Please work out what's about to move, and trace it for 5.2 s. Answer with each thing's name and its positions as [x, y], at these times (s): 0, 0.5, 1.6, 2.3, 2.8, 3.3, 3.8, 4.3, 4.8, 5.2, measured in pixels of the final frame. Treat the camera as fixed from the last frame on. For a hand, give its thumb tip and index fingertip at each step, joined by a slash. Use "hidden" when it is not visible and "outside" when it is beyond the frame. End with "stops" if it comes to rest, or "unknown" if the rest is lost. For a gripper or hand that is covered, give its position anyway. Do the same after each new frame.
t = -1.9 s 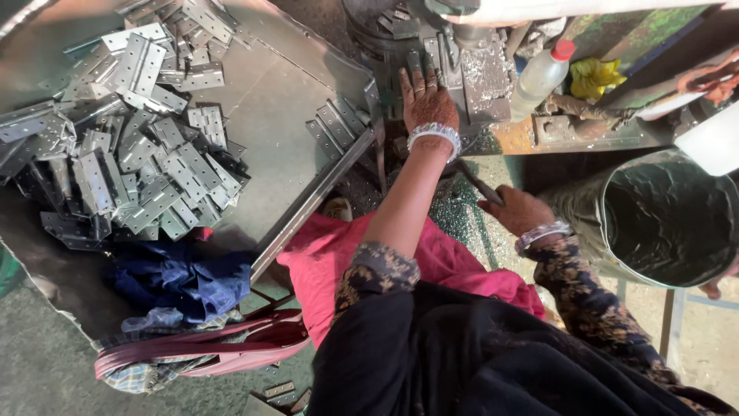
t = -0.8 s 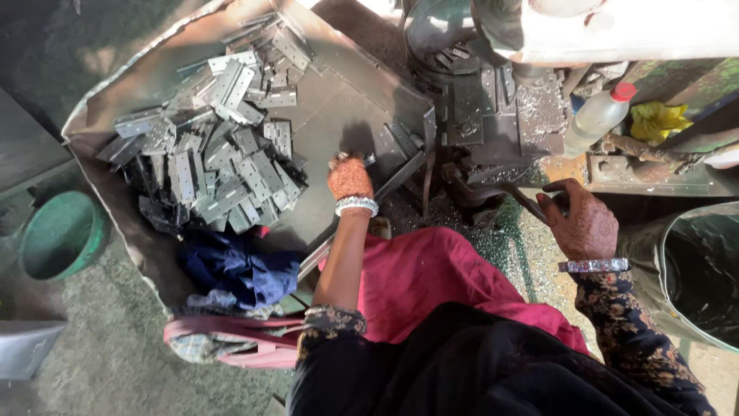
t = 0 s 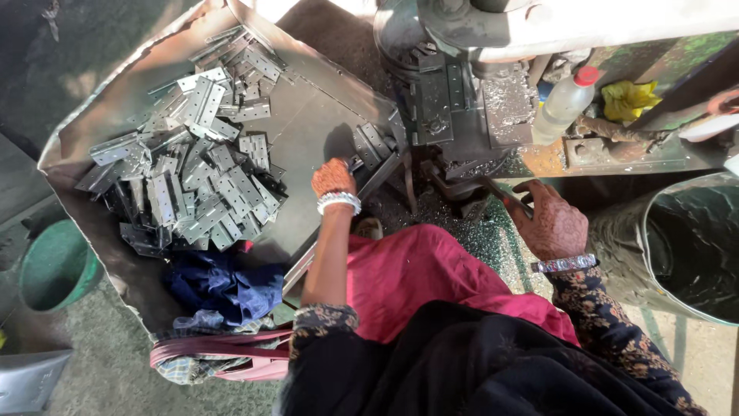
bent metal lever handle: [491, 187] [493, 196] [499, 218] [497, 214] [497, 224] [498, 216] [491, 204] [499, 207] [492, 207] [492, 232]
steel hinge: [351, 165] [451, 126] [463, 124] [463, 122] [458, 122] [460, 105] [458, 116] [460, 104] [452, 139] [453, 132]
left hand: [341, 170]/[344, 169] [448, 137]/[443, 112] [473, 151]/[463, 138] [471, 143]/[463, 131] [467, 152]/[461, 132] [462, 141]/[458, 125] [467, 151]/[458, 135] [485, 144]/[479, 142] [475, 159]/[461, 148] [467, 152]/[456, 138]
right hand: [506, 201]/[525, 190] [499, 208]/[519, 194] [496, 233]/[518, 238] [500, 230]/[522, 240] [498, 237]/[516, 242] [501, 239]/[520, 240] [509, 210]/[523, 199] [500, 210]/[520, 197] [486, 225]/[511, 216] [491, 246]/[510, 247]

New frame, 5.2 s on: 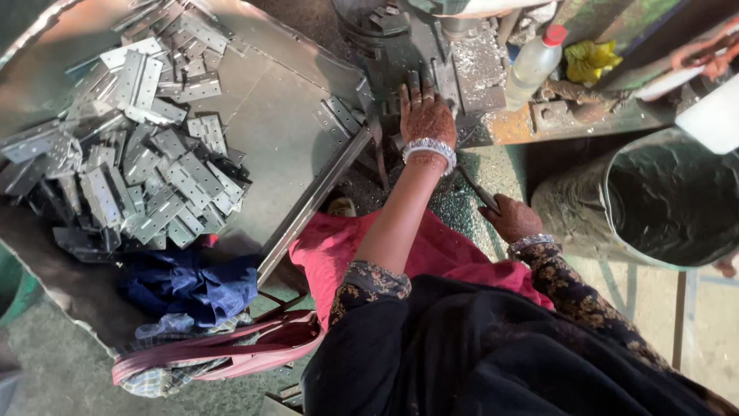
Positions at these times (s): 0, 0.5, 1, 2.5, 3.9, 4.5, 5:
bent metal lever handle: [477, 190] [475, 186] [475, 172] [454, 148] [467, 189] [471, 175] [466, 171]
steel hinge: [436, 83] [434, 72] [429, 52] hidden hidden hidden hidden
steel hinge: [339, 118] [339, 118] [339, 118] [319, 126] [425, 89] [425, 67] [428, 111]
left hand: [450, 106]/[437, 93] [447, 103]/[438, 92] [436, 90]/[427, 73] [322, 145]/[298, 126] [435, 111]/[429, 95] [432, 99]/[424, 87] [433, 139]/[430, 116]
right hand: [477, 203]/[494, 203] [477, 203]/[494, 207] [482, 198]/[503, 199] [476, 152]/[492, 141] [469, 201]/[487, 202] [476, 198]/[493, 198] [472, 195]/[492, 184]

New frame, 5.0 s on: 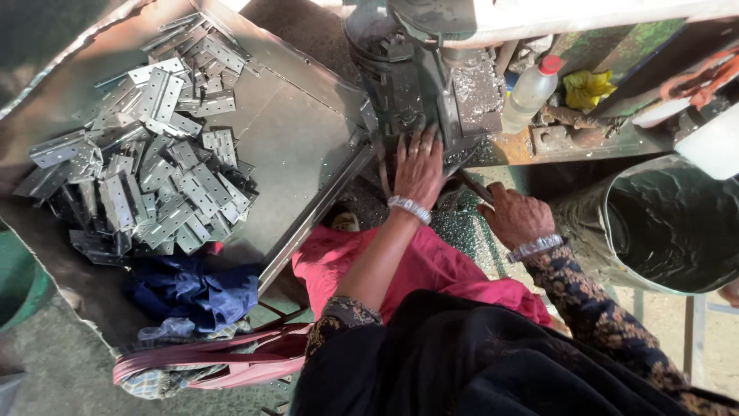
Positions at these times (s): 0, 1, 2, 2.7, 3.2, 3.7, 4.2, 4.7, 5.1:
bent metal lever handle: [473, 186] [479, 204] [477, 190] [477, 203] [478, 198] [463, 174] [460, 176] [457, 182] [453, 194]
steel hinge: [436, 125] [441, 108] [437, 90] [436, 89] hidden hidden hidden hidden hidden
steel hinge: hidden hidden hidden hidden hidden hidden hidden [277, 185] [292, 189]
left hand: [441, 154]/[438, 132] [451, 133]/[441, 121] [442, 130]/[437, 122] [442, 130]/[437, 126] [431, 125]/[425, 104] [245, 139]/[216, 134] [288, 159]/[250, 160] [313, 169]/[311, 166] [300, 192]/[296, 186]
right hand: [479, 211]/[499, 200] [479, 217]/[501, 218] [481, 215]/[500, 213] [482, 223]/[501, 227] [489, 222]/[505, 207] [490, 191]/[510, 181] [487, 189]/[508, 188] [476, 197]/[500, 194] [463, 210]/[481, 205]

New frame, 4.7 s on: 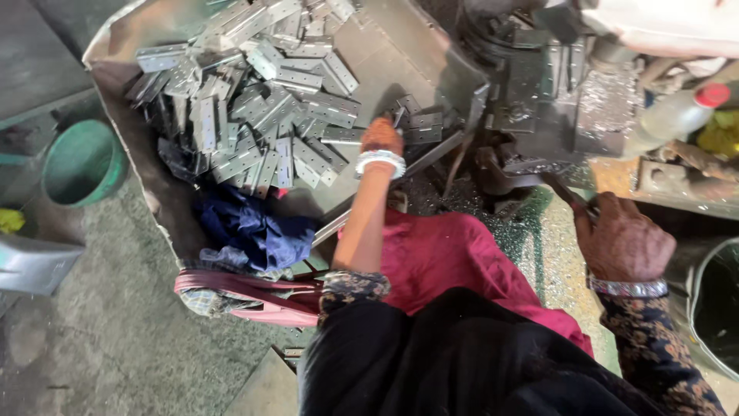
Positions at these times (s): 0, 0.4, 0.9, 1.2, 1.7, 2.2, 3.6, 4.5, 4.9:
bent metal lever handle: [554, 185] [548, 198] [553, 204] [549, 209] [549, 214] [540, 234] [551, 215] [537, 235] [538, 238]
steel hinge: [346, 136] [363, 144] [534, 137] [538, 123] [540, 117] [541, 112] [556, 127] [536, 125] [540, 119]
left hand: [389, 129]/[386, 126] [370, 150]/[367, 143] [545, 168]/[527, 146] [546, 158]/[529, 142] [539, 147]/[529, 135] [540, 143]/[535, 122] [553, 152]/[562, 138] [536, 156]/[529, 142] [541, 146]/[541, 127]
right hand: [574, 208]/[604, 213] [555, 218]/[578, 220] [541, 229]/[569, 218] [543, 232]/[567, 230] [545, 236]/[568, 237] [534, 244]/[551, 251] [558, 214]/[581, 206] [531, 251]/[550, 257] [535, 250]/[553, 255]

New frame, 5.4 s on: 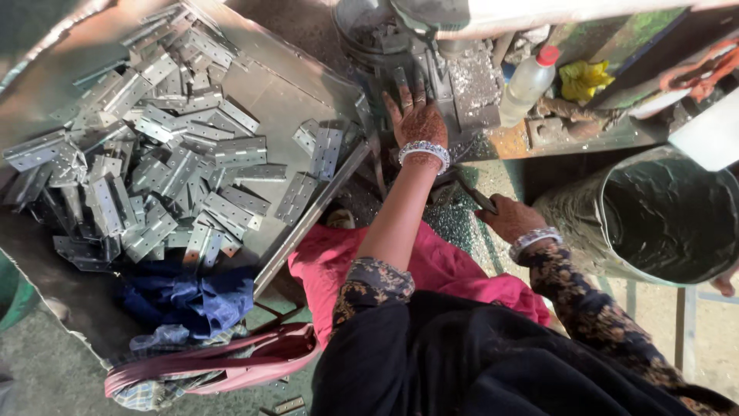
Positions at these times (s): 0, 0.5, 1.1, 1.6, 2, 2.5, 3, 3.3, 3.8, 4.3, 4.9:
bent metal lever handle: [475, 195] [472, 189] [463, 180] [469, 185] [472, 205] [473, 204] [474, 193] [473, 205] [474, 190] [471, 182] [474, 207]
steel hinge: [328, 151] [328, 151] [323, 134] [437, 126] [437, 104] [434, 100] [433, 83] [428, 77] [457, 91] [438, 107] [436, 111]
left hand: [436, 116]/[430, 99] [404, 136]/[398, 121] [320, 141]/[316, 143] [450, 151]/[440, 145] [443, 131]/[435, 120] [440, 128]/[435, 109] [438, 117]/[432, 101] [434, 104]/[430, 90] [463, 122]/[463, 107] [448, 132]/[437, 117] [446, 136]/[431, 122]
right hand: [476, 214]/[493, 213] [480, 205]/[494, 191] [481, 181]/[493, 170] [470, 196]/[491, 184] [472, 223]/[490, 223] [474, 220]/[492, 218] [477, 215]/[495, 212] [474, 226]/[492, 222] [473, 190]/[495, 174] [471, 195]/[493, 178] [469, 218]/[486, 219]

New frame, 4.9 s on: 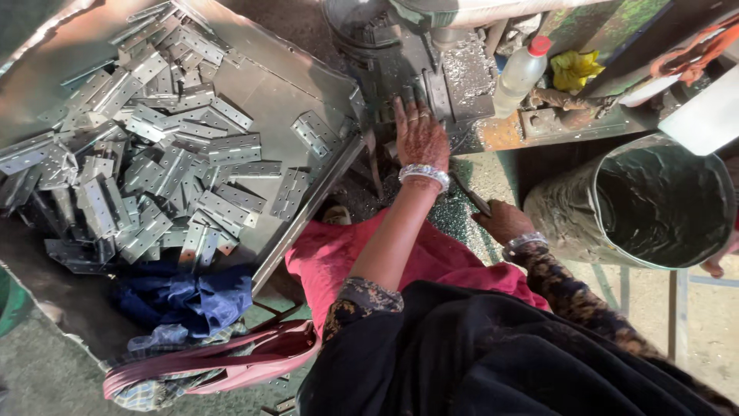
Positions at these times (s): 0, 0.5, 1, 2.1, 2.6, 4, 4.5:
bent metal lever handle: [471, 195] [470, 194] [470, 180] [459, 165] [466, 173] [468, 185] [467, 190]
steel hinge: [432, 95] [431, 87] [426, 67] hidden hidden hidden hidden
steel hinge: [315, 134] [315, 134] [315, 134] [316, 150] [435, 112] [422, 85] [422, 70]
left hand: [442, 121]/[426, 108] [434, 111]/[426, 92] [429, 105]/[422, 99] [306, 162]/[305, 144] [446, 135]/[435, 119] [431, 115]/[423, 105] [429, 103]/[421, 89]
right hand: [467, 206]/[484, 207] [468, 209]/[488, 205] [473, 203]/[493, 197] [478, 167]/[494, 151] [466, 193]/[487, 172] [468, 204]/[490, 207] [473, 208]/[491, 206]

